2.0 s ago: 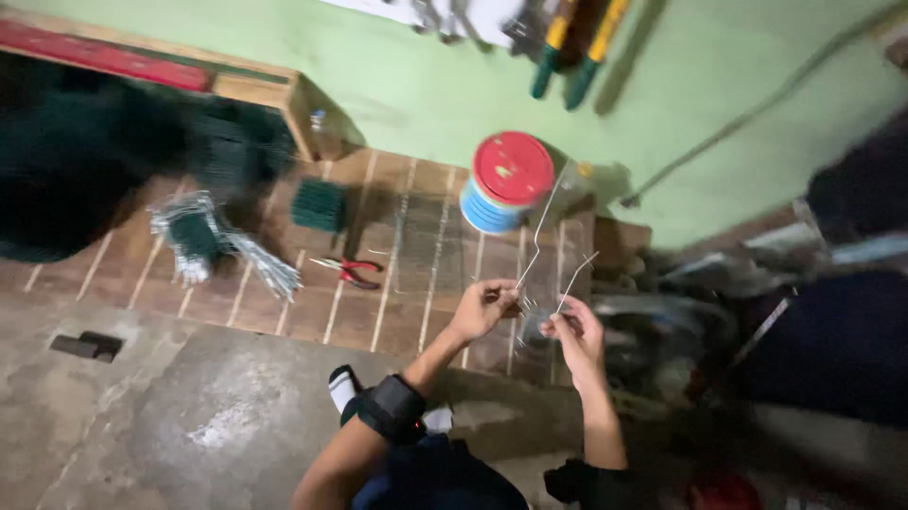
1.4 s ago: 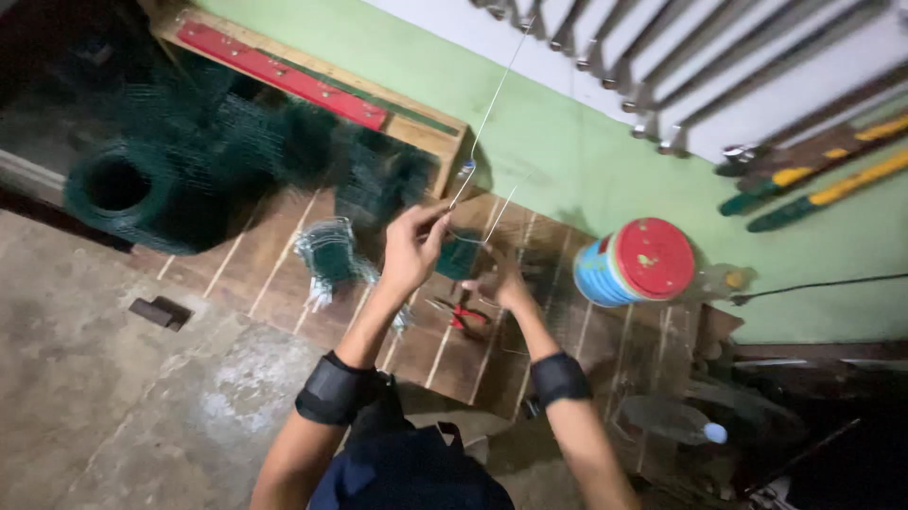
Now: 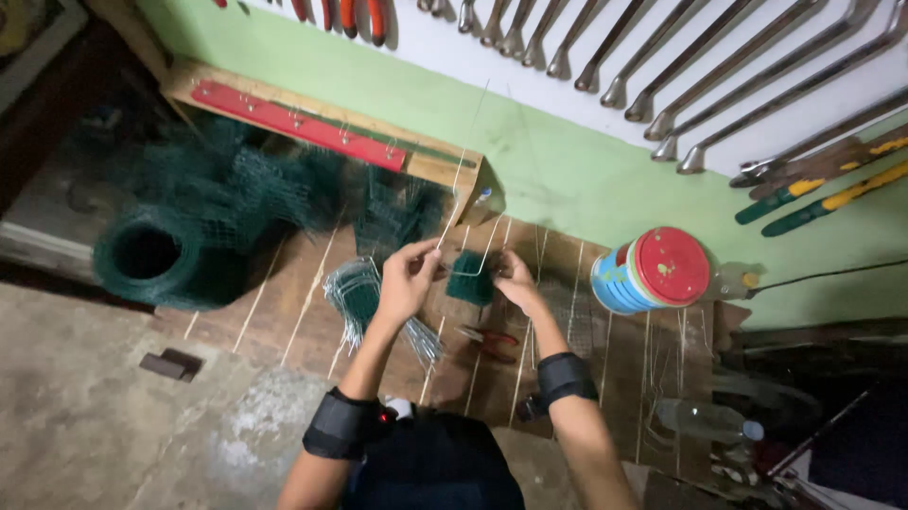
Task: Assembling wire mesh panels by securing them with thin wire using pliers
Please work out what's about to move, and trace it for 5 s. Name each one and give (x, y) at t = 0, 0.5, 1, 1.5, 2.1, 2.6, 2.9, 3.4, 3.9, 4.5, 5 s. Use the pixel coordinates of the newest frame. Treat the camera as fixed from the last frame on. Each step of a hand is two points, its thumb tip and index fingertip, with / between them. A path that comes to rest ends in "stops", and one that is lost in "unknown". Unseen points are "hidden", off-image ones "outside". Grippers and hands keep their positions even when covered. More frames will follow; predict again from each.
bent silver wire frame: (451, 234) (430, 216) (429, 215) (427, 219) (429, 225) (426, 213) (424, 205) (425, 196) (420, 184) stops
small square wire mesh panel: (504, 258) (519, 226) (484, 246) (472, 235) (460, 239) (443, 227) (441, 224) (439, 219) (432, 215) stops
left hand: (438, 254)/(441, 243) (420, 243)/(425, 233) (416, 240)/(423, 229) (413, 244)/(423, 233) (415, 245)/(429, 234) (438, 253)/(392, 198) (431, 248)/(423, 214) (438, 251)/(424, 207) (427, 247)/(412, 195) (426, 250)/(411, 200) (431, 255)/(416, 205)
right hand: (493, 276)/(494, 249) (526, 241)/(528, 228) (486, 260)/(481, 243) (465, 255)/(485, 221) (459, 258)/(488, 217) (455, 252)/(481, 214) (479, 231)/(480, 214) (482, 228)/(488, 213) (495, 227)/(492, 211) (474, 232)/(467, 219) (485, 235)/(471, 219)

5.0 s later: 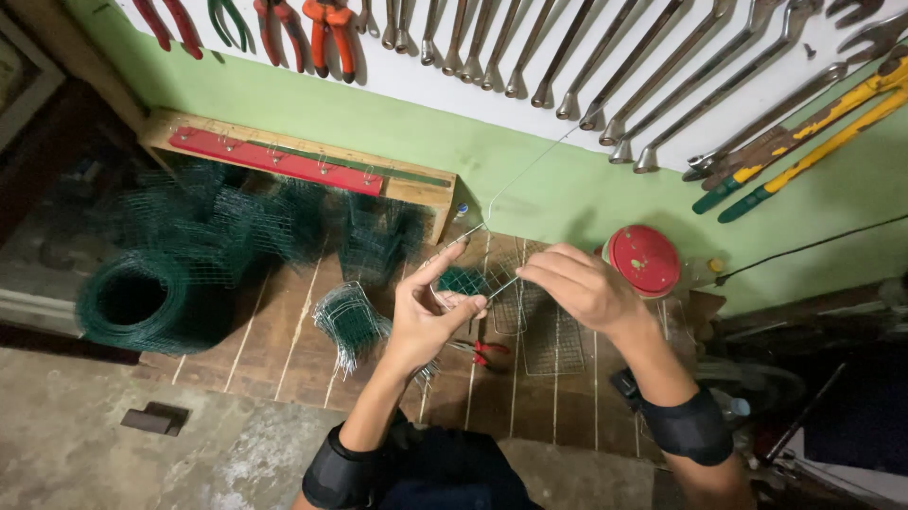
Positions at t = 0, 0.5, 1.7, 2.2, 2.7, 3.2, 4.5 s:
bent silver wire frame: (471, 232) (475, 234) (474, 214) (473, 203) (482, 213) (496, 214) (513, 218)
small square wire mesh panel: (475, 264) (482, 266) (474, 248) (475, 234) (484, 240) (498, 243) (513, 247)
red-handled needle-nose pliers: (481, 350) (481, 350) (481, 350) (480, 352) (520, 366) (602, 269) (670, 269)
left hand: (479, 301)/(462, 247) (480, 302)/(463, 250) (478, 282)/(466, 234) (479, 273)/(462, 222) (491, 276)/(472, 228) (501, 280)/(485, 231) (513, 288)/(496, 230)
right hand: (537, 283)/(525, 268) (539, 276)/(560, 276) (482, 353)/(485, 346) (467, 365)/(472, 345) (514, 351)/(503, 358) (545, 278)/(540, 269) (563, 272)/(568, 261)

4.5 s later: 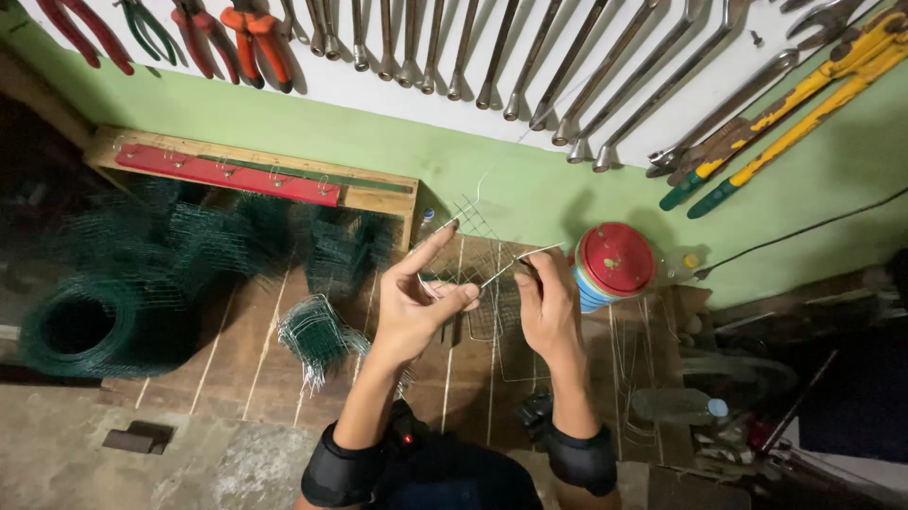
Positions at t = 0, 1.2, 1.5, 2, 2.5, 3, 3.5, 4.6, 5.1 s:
bent silver wire frame: (463, 215) (492, 243) (501, 249) (504, 254) (466, 224) (440, 201) (447, 218) (430, 252) (423, 258)
small square wire mesh panel: (465, 246) (484, 266) (483, 263) (482, 269) (468, 250) (446, 235) (449, 250) (472, 239) (481, 247)
red-handled needle-nose pliers: (529, 273) (529, 273) (525, 273) (528, 270) (525, 267) (518, 254) (520, 273) (559, 278) (541, 282)
left hand: (467, 288)/(448, 229) (472, 285)/(470, 263) (468, 291)/(479, 270) (467, 294)/(485, 273) (470, 282)/(457, 241) (452, 277)/(429, 223) (448, 291)/(428, 240) (455, 285)/(445, 249) (462, 296)/(455, 264)
right hand: (521, 268)/(526, 257) (521, 280)/(516, 281) (524, 276)/(515, 291) (523, 272)/(516, 284) (518, 272)/(509, 280) (503, 260)/(510, 248) (501, 260)/(495, 269) (525, 237)/(513, 232) (528, 263)/(524, 250)

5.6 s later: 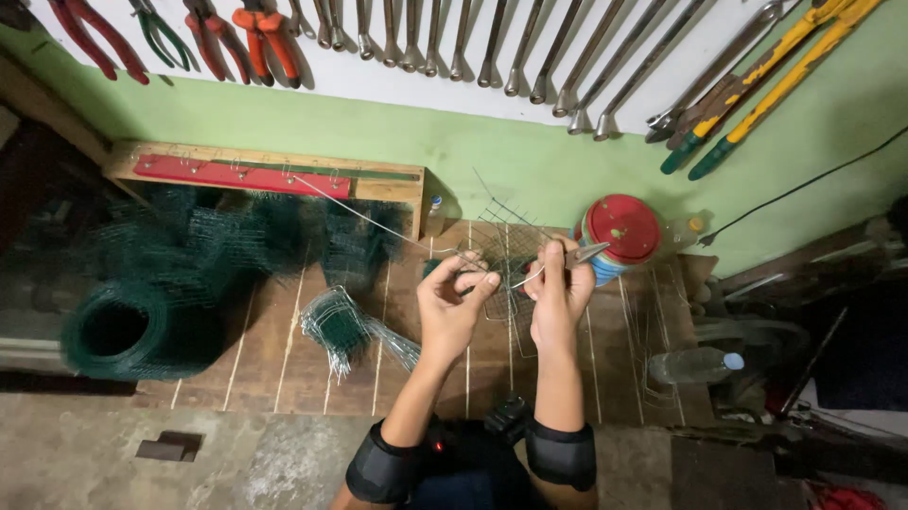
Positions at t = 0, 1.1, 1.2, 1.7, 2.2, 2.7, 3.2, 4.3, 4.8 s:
bent silver wire frame: (443, 255) (431, 269) (430, 268) (429, 268) (426, 269) (428, 270) (425, 273) (430, 281) (431, 283)
small square wire mesh panel: (499, 245) (483, 241) (478, 241) (469, 241) (468, 239) (470, 243) (464, 245) stops
red-handled needle-nose pliers: (565, 259) (540, 262) (537, 264) (522, 280) (523, 283) (525, 284) (513, 294) (531, 282) (525, 277)
left hand: (493, 279)/(478, 255) (479, 279)/(469, 259) (475, 278)/(469, 272) (469, 275)/(462, 257) (472, 278)/(465, 260) (474, 279)/(464, 259) (471, 277)/(462, 260) (476, 275)/(465, 264) (479, 276)/(471, 268)
right hand: (556, 243)/(546, 248) (516, 258)/(516, 245) (512, 258)/(516, 236) (487, 283)/(521, 235) (488, 284)/(520, 231) (490, 286)/(523, 233) (488, 279)/(495, 266) (493, 277)/(494, 270) (492, 272)/(491, 270)

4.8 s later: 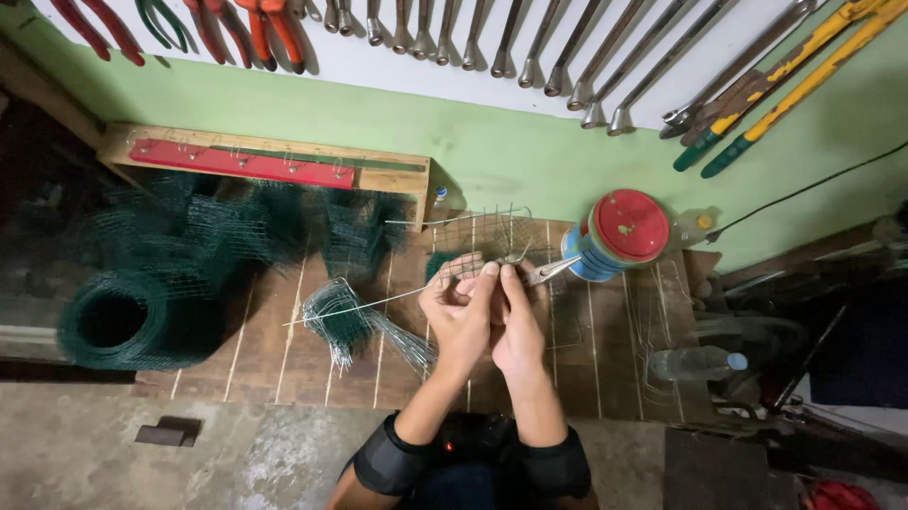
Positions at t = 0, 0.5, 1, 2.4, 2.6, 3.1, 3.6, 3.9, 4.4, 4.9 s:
red-handled needle-nose pliers: (539, 275) (546, 270) (530, 273) (507, 279) (509, 271) (523, 264) (524, 270) (529, 275) (533, 279) (519, 293)
left hand: (492, 272)/(483, 263) (488, 269)/(475, 247) (488, 273)/(474, 248) (477, 273)/(460, 246) (478, 273)/(463, 246) (477, 276)/(469, 247) (480, 281)/(474, 250) (487, 285)/(482, 255) (493, 284)/(482, 254) (498, 287)/(482, 267)
right hand: (506, 269)/(505, 266) (508, 270)/(515, 262) (506, 272)/(510, 262) (506, 274)/(503, 265) (510, 272)/(508, 256) (502, 268)/(519, 253) (504, 284)/(521, 254) (512, 274)/(528, 259) (511, 286)/(530, 256) (518, 293)/(507, 280)

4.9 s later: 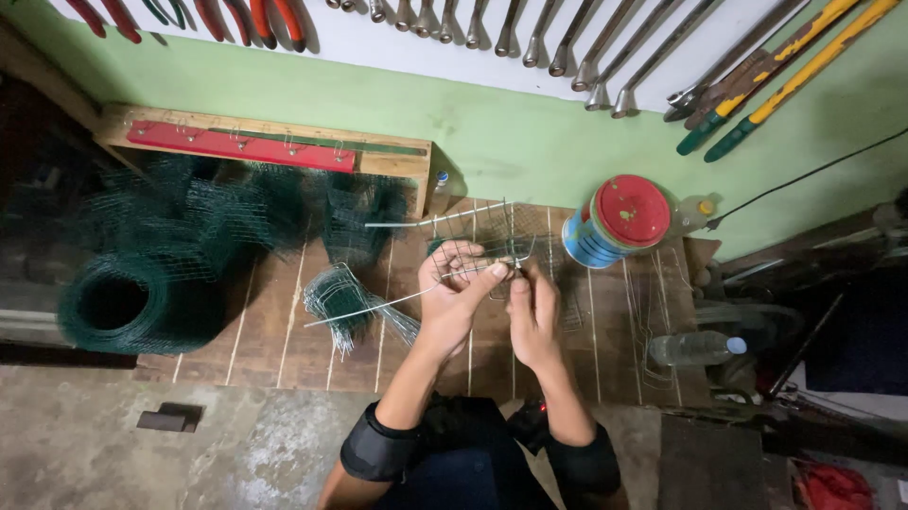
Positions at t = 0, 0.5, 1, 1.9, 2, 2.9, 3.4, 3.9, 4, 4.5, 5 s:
bent silver wire frame: (445, 278) (443, 283) (445, 282) (449, 282) (452, 280) (464, 264) (482, 198) (498, 195) (498, 204) (507, 187) (507, 180)
small square wire mesh panel: (475, 239) (475, 239) (475, 236) (480, 240) (484, 237) (507, 244) (508, 219) (533, 220) (533, 229) (544, 211) (544, 208)
red-handled needle-nose pliers: (519, 276) (507, 290) (507, 294) (512, 298) (513, 298) (555, 261) (564, 246) (578, 273) (587, 274) (606, 268) (613, 268)
left hand: (498, 270)/(482, 250) (496, 265)/(482, 255) (496, 267)/(481, 257) (501, 267)/(487, 261) (501, 266)/(489, 256) (496, 272)/(489, 253) (509, 239)/(452, 189) (545, 259)/(546, 243) (548, 263)/(535, 224) (556, 250)/(551, 234) (561, 252)/(556, 239)
right hand: (518, 276)/(507, 264) (519, 279)/(504, 276) (521, 277)/(500, 278) (522, 276)/(511, 304) (523, 277)/(514, 302) (564, 231)/(545, 223) (538, 238)/(533, 241) (565, 257)/(568, 250) (575, 260)/(573, 252) (578, 249)/(588, 235) (573, 254)/(594, 238)

